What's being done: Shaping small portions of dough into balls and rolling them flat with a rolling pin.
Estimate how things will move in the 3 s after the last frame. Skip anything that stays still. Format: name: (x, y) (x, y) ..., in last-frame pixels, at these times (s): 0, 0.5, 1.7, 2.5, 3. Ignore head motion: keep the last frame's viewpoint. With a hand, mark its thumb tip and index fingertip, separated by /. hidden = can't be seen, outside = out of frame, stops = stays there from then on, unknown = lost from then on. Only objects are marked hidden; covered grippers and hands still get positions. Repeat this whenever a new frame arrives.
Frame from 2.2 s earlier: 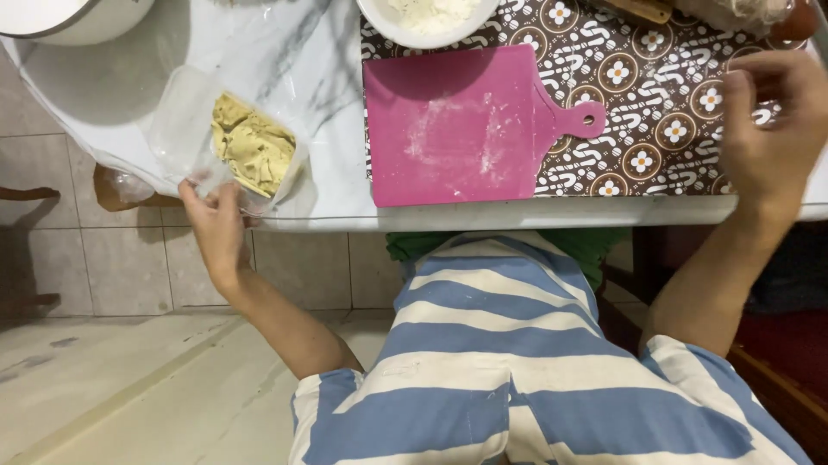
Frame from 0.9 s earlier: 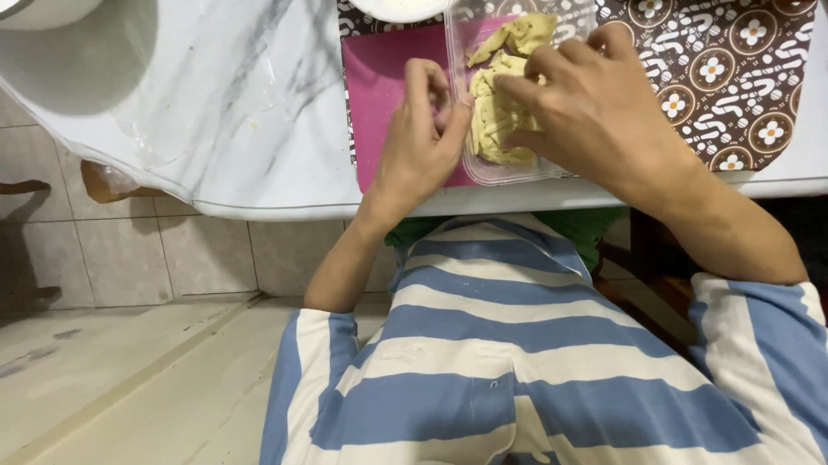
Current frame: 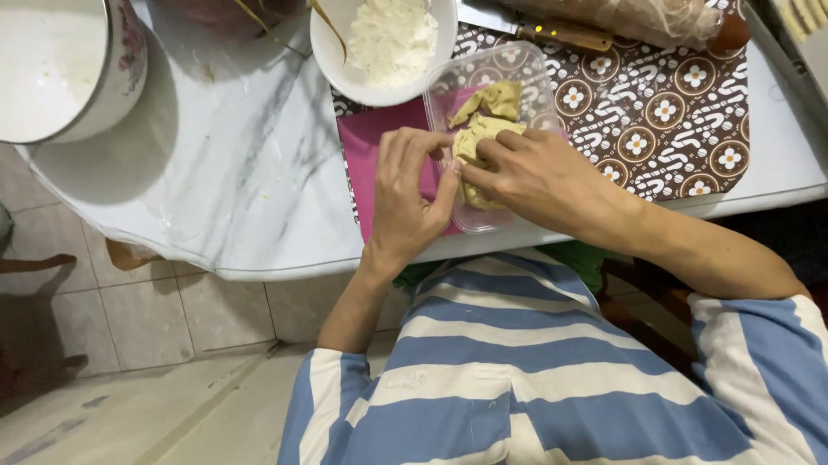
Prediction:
clear plastic dough container: (493, 136) (492, 131) (498, 171) stops
large lump of yellow dough: (489, 158) (485, 153) (485, 175) stops
left hand: (455, 162)/(455, 140) (451, 162)/(454, 98) (427, 129)/(435, 116) (416, 137)/(445, 141) (429, 147)/(430, 123)
right hand: (488, 187)/(483, 173) (478, 174)/(477, 174) (493, 159)/(462, 146) (489, 145)/(463, 131) unknown

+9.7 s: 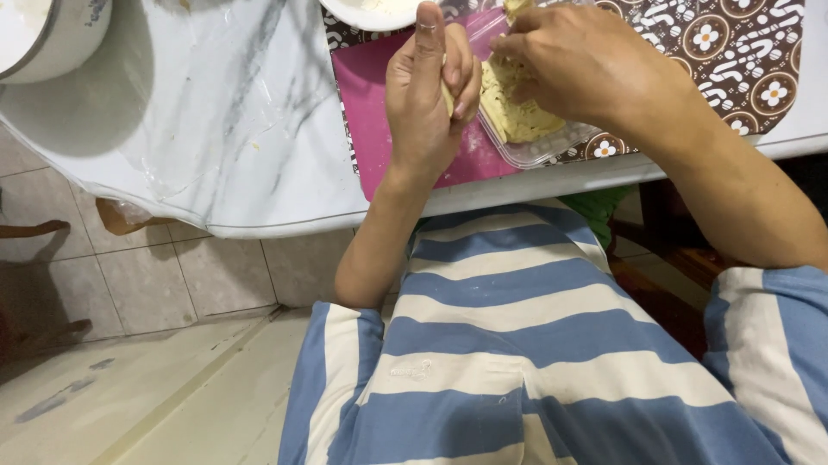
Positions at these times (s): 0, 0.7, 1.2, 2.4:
small dough ball: (444, 88) (462, 57) (465, 63) (472, 45)
left hand: (426, 19)/(452, 85) (427, 7)/(483, 9) (466, 7)/(481, 3) (482, 5)/outside
right hand: (516, 98)/(500, 50) (526, 58)/(507, 46) (505, 76)/(487, 48) (517, 51)/(506, 29)

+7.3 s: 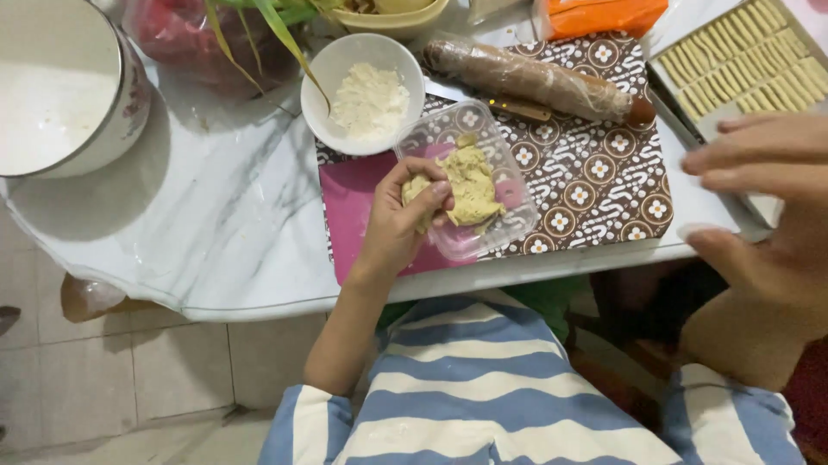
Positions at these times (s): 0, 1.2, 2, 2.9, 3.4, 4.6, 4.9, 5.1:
clear plastic dough container: (466, 178) (466, 178) (466, 178) (466, 184) (290, 233) (255, 227) stops
pink cutting board: (395, 213) (395, 213) (395, 213) (395, 213) (395, 213) (462, 206) stops
small dough ball: (418, 196) (401, 189) (423, 180) (298, 267) (260, 336) (444, 184) (455, 183) (445, 192)
large lump of yellow dough: (468, 185) (463, 165) (464, 205) (461, 194) (296, 237) (267, 221) stops
left hand: (444, 185)/(439, 178) (409, 177)/(409, 159) (379, 159)/(422, 126) (301, 255)/(308, 270) (266, 371)/(199, 300) (444, 191)/(440, 140) (448, 151)/(471, 150) (421, 149)/(457, 177)
right hand: (639, 213)/(655, 162) (452, 210)/(445, 201) (453, 181)/(445, 177) (511, 193)/(499, 191) (324, 237)/(334, 246) (492, 208)/(495, 165) (454, 213)/(461, 144) (450, 210)/(457, 149)

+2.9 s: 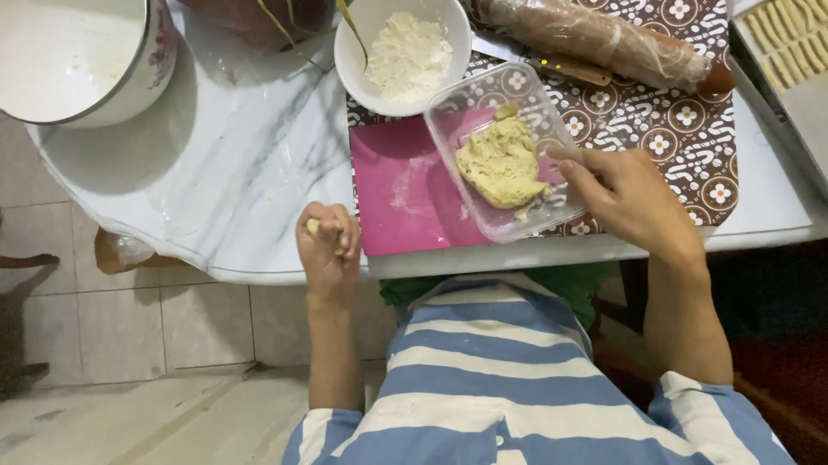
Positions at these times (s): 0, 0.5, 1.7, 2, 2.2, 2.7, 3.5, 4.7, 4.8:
clear plastic dough container: (507, 152) (315, 197) (278, 188) stops
pink cutting board: (433, 182) (433, 182) (500, 177) stops
small dough ball: (323, 232) (282, 300) (484, 151) (496, 151) (484, 160) (521, 177) (484, 187) (563, 192) (567, 182)
large lump of yellow dough: (501, 163) (321, 201) (291, 182) stops
left hand: (327, 220)/(333, 236) (288, 336)/(223, 260) (484, 159)/(482, 101) (492, 113)/(516, 114) (462, 110)/(499, 144) (450, 191)/(497, 132) (445, 144)/(491, 105) (430, 177)/(470, 110) (442, 168)/(490, 111)
right hand: (559, 164)/(543, 162) (351, 202)/(360, 213) (533, 181)/(540, 133) (494, 184)/(508, 106) (491, 180)/(504, 111) (495, 187)/(497, 138) (492, 253)/(462, 157) (552, 172)/(530, 191) (555, 164)/(531, 197)

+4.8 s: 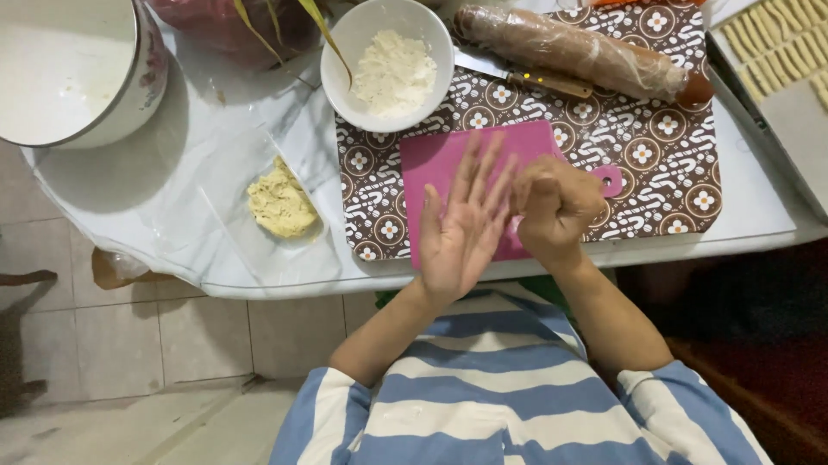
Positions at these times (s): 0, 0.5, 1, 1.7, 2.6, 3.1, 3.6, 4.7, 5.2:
small dough ball: (550, 200) (453, 214) (489, 210) (526, 213) (506, 186) (543, 210) (455, 214) (486, 218) (433, 213)
left hand: (426, 190)/(473, 134) (422, 166)/(454, 196) (500, 268)/(509, 177) (454, 200)/(495, 150) (516, 284)/(535, 176) (451, 197)/(489, 150) (422, 164)/(460, 188) (445, 183)/(490, 148) (428, 181)/(456, 224)
right hand: (537, 184)/(516, 214) (478, 262)/(464, 186) (500, 178)/(457, 156) (500, 193)/(489, 220) (529, 152)/(490, 147) (533, 184)/(511, 222) (484, 265)/(466, 192) (458, 243)/(461, 203) (514, 188)/(479, 151)

